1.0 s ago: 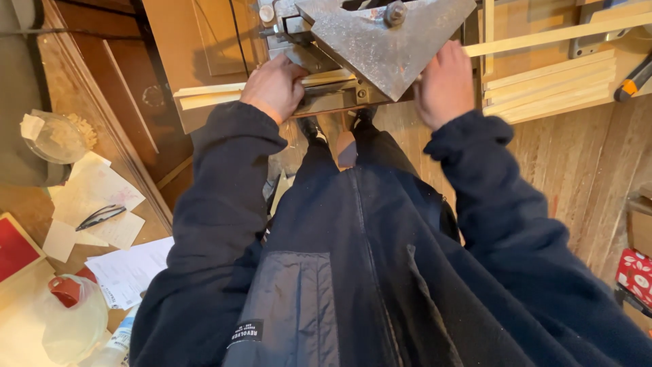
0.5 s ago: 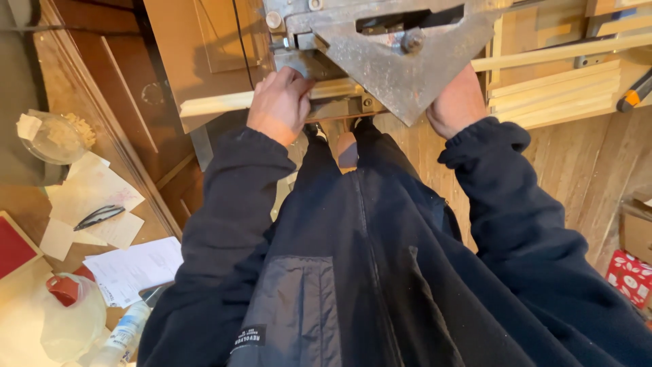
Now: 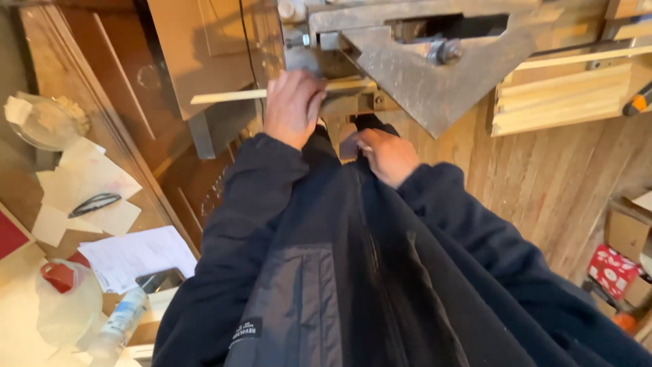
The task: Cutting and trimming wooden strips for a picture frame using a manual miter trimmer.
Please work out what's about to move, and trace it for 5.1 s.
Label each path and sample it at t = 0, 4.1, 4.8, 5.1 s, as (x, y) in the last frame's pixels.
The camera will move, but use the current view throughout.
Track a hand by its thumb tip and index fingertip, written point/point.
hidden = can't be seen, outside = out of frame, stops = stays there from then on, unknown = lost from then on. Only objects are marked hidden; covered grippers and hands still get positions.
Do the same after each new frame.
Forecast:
thin mitered wooden strip: (283, 92) hidden (298, 89) (302, 99)
thin mitered wooden strip: hidden (302, 142) (329, 45) (315, 57)
left hand: (326, 99)/(324, 92) (306, 156)/(300, 154) (326, 85)/(326, 72) (328, 102)/(333, 92)
right hand: (365, 150)/(359, 141) (492, 44)/(485, 32) (383, 101)/(382, 89) (378, 101)/(377, 83)

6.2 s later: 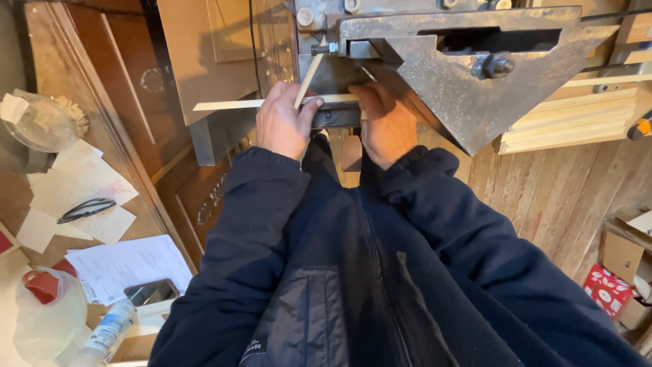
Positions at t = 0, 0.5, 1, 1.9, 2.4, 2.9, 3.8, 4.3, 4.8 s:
thin mitered wooden strip: (307, 82) (291, 72) (278, 60) (269, 64) (265, 62) (265, 60) (272, 63) (278, 75) (275, 73)
short wooden stick: hidden hidden hidden (333, 110) (327, 106) (322, 105) (316, 102) (318, 107) (318, 117)
left hand: (317, 100)/(309, 96) (298, 94)/(284, 87) (295, 98)/(286, 94) (292, 98)/(283, 90) (290, 98)/(278, 84) (292, 98)/(279, 86) (292, 102)/(278, 94) (285, 103)/(281, 97) (284, 104)/(281, 89)
right hand: (364, 111)/(354, 89) (343, 116)/(326, 87) (344, 113)/(321, 87) (343, 116)/(319, 87) (323, 101)/(310, 89) (319, 101)/(307, 93) (312, 96)/(303, 89) (316, 101)/(310, 94) (326, 116)/(310, 100)

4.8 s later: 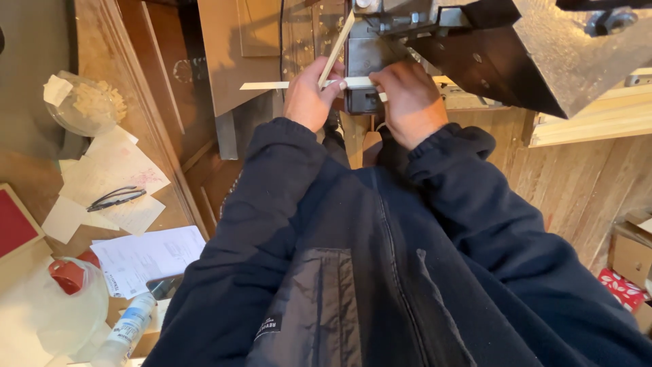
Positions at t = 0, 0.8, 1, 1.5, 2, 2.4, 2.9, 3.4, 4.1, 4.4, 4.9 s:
thin mitered wooden strip: (335, 51) (277, 89) (310, 63) (272, 31) (255, 96) (275, 91) (248, 87) (242, 67) (303, 85) (312, 84) (325, 84)
short wooden stick: (382, 96) (384, 103) (384, 101) (385, 102) (386, 98) (386, 91) (388, 91) (390, 88) (381, 93) (375, 94) (368, 95)
left hand: (341, 84)/(339, 67) (303, 80)/(309, 69) (313, 76)/(304, 54) (294, 52)/(278, 41) (289, 89)/(293, 77) (304, 77)/(308, 62) (198, 60)/(188, 30) (229, 100)/(227, 88) (281, 92)/(287, 81) (279, 91)/(290, 80) (294, 94)/(300, 73)
right hand: (390, 95)/(375, 77) (396, 111)/(378, 88) (395, 107)/(380, 87) (397, 107)/(379, 86) (398, 106)/(379, 84) (387, 99)/(380, 76) (392, 100)/(383, 80) (393, 97)/(383, 72) (392, 98)/(376, 76) (388, 103)/(378, 78) (382, 101)/(372, 81)

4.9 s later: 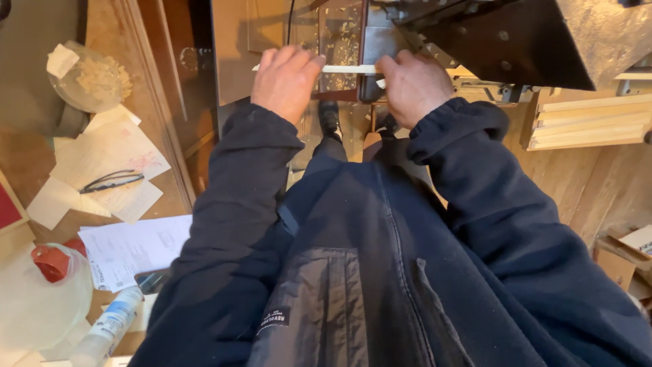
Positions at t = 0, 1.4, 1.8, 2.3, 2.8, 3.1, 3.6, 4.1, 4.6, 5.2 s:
thin mitered wooden strip: (354, 69) (345, 77) (345, 74) (344, 72) (343, 70) (344, 68) (352, 74) (363, 70) (375, 68) (377, 70)
thin mitered wooden strip: (341, 69) (330, 75) (329, 73) (328, 70) (327, 70) (328, 68) (344, 74) (348, 66) (379, 65) (383, 66)
short wooden stick: (381, 84) (376, 87) (372, 83) (371, 81) (370, 81) (373, 79) (382, 85) (382, 84) (459, 167) (554, 127)
left hand: (311, 76)/(319, 56) (261, 74)/(254, 62) (257, 72)/(250, 61) (254, 69)/(248, 59) (252, 69)/(247, 59) (253, 69)/(248, 59) (332, 56)/(337, 45) (374, 69)/(372, 61) stops
right hand: (394, 90)/(386, 70) (382, 87)/(378, 77) (380, 83)/(372, 75) (376, 79)/(370, 73) (376, 80)/(369, 74) (381, 79)/(372, 70) (393, 87)/(385, 76) (395, 86)/(392, 68) (454, 159)/(447, 145) (595, 107)/(571, 112)

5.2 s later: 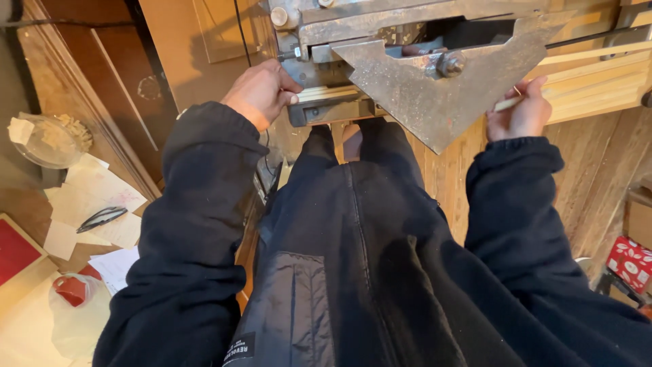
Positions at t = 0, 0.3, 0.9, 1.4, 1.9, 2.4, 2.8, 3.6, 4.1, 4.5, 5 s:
thin mitered wooden strip: (301, 97) (301, 97) (302, 98) (301, 100) (300, 100) (295, 99) (293, 103) (300, 98) (307, 97) (307, 96) (315, 96)
thin mitered wooden strip: (306, 92) (307, 92) (316, 91) (319, 91) (319, 92) (317, 91) (309, 96) (314, 91) (319, 91) (319, 90) (325, 91)
short wooden stick: (507, 103) hidden hidden hidden hidden (354, 170) hidden hidden hidden hidden hidden
triangular metal miter trimmer blade head: (445, 87) (445, 87) (445, 87) (445, 87) (445, 87) (445, 87) (445, 87) (445, 87) (445, 87) (445, 87) (429, 87)
left hand: (294, 98)/(294, 90) (295, 99)/(299, 90) (296, 100)/(312, 89) (299, 102)/(313, 90) (297, 101)/(313, 92) (287, 101)/(306, 92) (284, 100)/(304, 92) (299, 98)/(304, 88) (303, 99)/(307, 89) (306, 97)/(309, 88) (312, 97)/(315, 87)
right hand: (548, 75)/(522, 86) (552, 62)/(526, 43) (541, 60)/(520, 48) (538, 60)/(518, 50) (528, 63)/(512, 55) (341, 164)/(332, 138) (322, 126)/(321, 91) (504, 104)/(485, 113) (484, 70)/(475, 64) stops

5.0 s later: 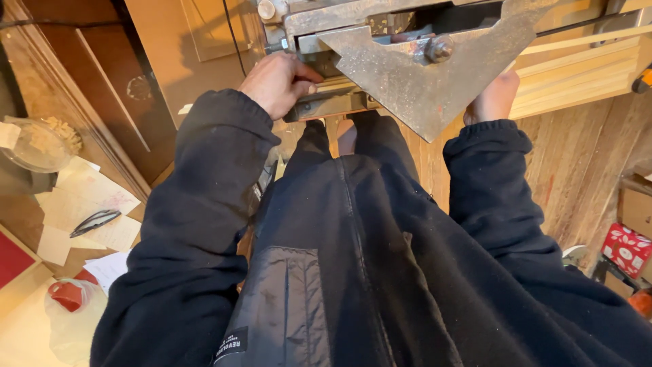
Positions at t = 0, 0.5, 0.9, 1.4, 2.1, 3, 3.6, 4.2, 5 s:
short wooden stick: hidden (507, 66) (508, 66) (515, 84) (494, 68) (492, 69) hidden hidden hidden
triangular metal miter trimmer blade head: (433, 73) (422, 74) (412, 78) (404, 79) (412, 70) (412, 69) (408, 69) (406, 61) (397, 55)
right hand: (485, 56)/(480, 49) (496, 51)/(482, 53) (500, 46)/(485, 48) (512, 67)/(490, 73) (474, 52)/(469, 55) (473, 53)/(464, 53) (457, 63)/(459, 47) (422, 68)/(430, 35) (444, 68)/(435, 53)

